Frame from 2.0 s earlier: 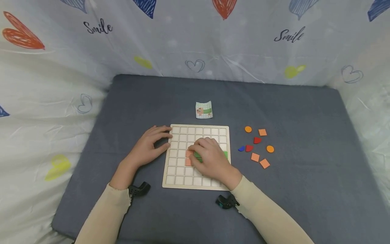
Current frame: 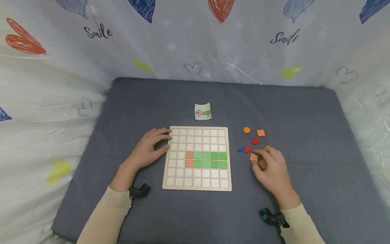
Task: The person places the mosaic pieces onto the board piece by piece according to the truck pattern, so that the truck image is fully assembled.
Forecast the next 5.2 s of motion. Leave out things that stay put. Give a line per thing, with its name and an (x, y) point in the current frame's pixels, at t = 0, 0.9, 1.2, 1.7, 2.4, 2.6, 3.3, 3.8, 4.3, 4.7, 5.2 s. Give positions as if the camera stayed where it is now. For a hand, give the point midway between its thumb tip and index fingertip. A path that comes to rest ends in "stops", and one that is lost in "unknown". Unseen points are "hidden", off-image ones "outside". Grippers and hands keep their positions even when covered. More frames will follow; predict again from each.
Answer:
orange square tile: (254, 157) (254, 156) (254, 155) (238, 151) (200, 152) (194, 152) (190, 148) stops
right hand: (252, 157) (253, 157) (253, 155) (236, 152) (199, 153) (191, 152) (187, 148) (187, 147) (187, 148) (189, 148) (194, 148)

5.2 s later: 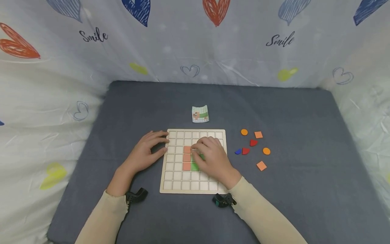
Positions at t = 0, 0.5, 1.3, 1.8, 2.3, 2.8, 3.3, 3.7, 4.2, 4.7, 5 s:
red quarter-circle tile: (254, 143) (254, 143) (254, 143) (251, 141) (251, 142) (251, 142) (240, 139) (226, 143) (202, 151) (182, 152) (179, 151)
right hand: (191, 150) (207, 143) (251, 141) (251, 141) (249, 142) (249, 142) (238, 139) (225, 143) (201, 152) (180, 153) (177, 151)

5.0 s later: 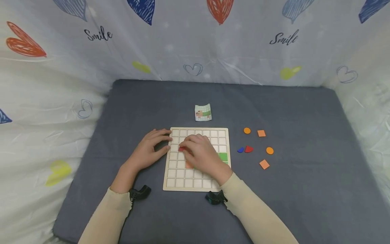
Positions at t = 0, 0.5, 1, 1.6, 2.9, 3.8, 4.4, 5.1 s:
right hand: (180, 149) (181, 149) (180, 149) (180, 148) (215, 142) (246, 149) stops

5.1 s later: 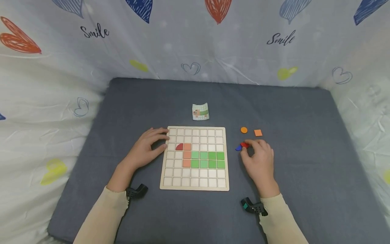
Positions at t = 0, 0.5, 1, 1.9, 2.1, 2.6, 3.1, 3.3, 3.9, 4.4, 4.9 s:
red quarter-circle tile: (244, 144) (234, 143) (200, 146) (170, 155) stops
right hand: (244, 145) (232, 143) (199, 147) (169, 155) (168, 156) (168, 155) (168, 157) (168, 156) (169, 154) (188, 144) (222, 141)

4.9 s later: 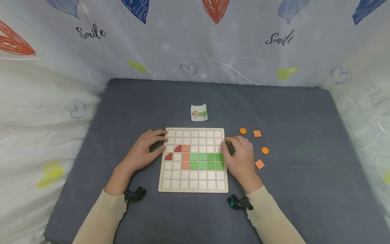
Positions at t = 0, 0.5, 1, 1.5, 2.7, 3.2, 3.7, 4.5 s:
blue semicircle tile: (237, 149) (237, 149) (237, 148) (237, 148) (203, 154) (180, 156) (176, 157) (176, 157)
right hand: (221, 142) (235, 149) (236, 150) (238, 148) (202, 154) (179, 156) (175, 157) (176, 156)

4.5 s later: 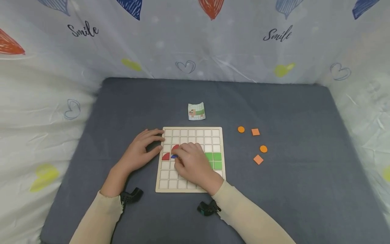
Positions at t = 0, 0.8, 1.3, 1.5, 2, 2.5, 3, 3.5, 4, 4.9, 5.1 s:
orange square tile: (255, 132) (255, 132) (256, 132) (256, 132) (256, 131) (255, 132) (251, 131) (230, 131) (198, 150) (174, 165) (174, 165)
right hand: (173, 156) (202, 139) (236, 130) (245, 129) (253, 130) (252, 130) (249, 129) (227, 132) (194, 152) (171, 166) (171, 166)

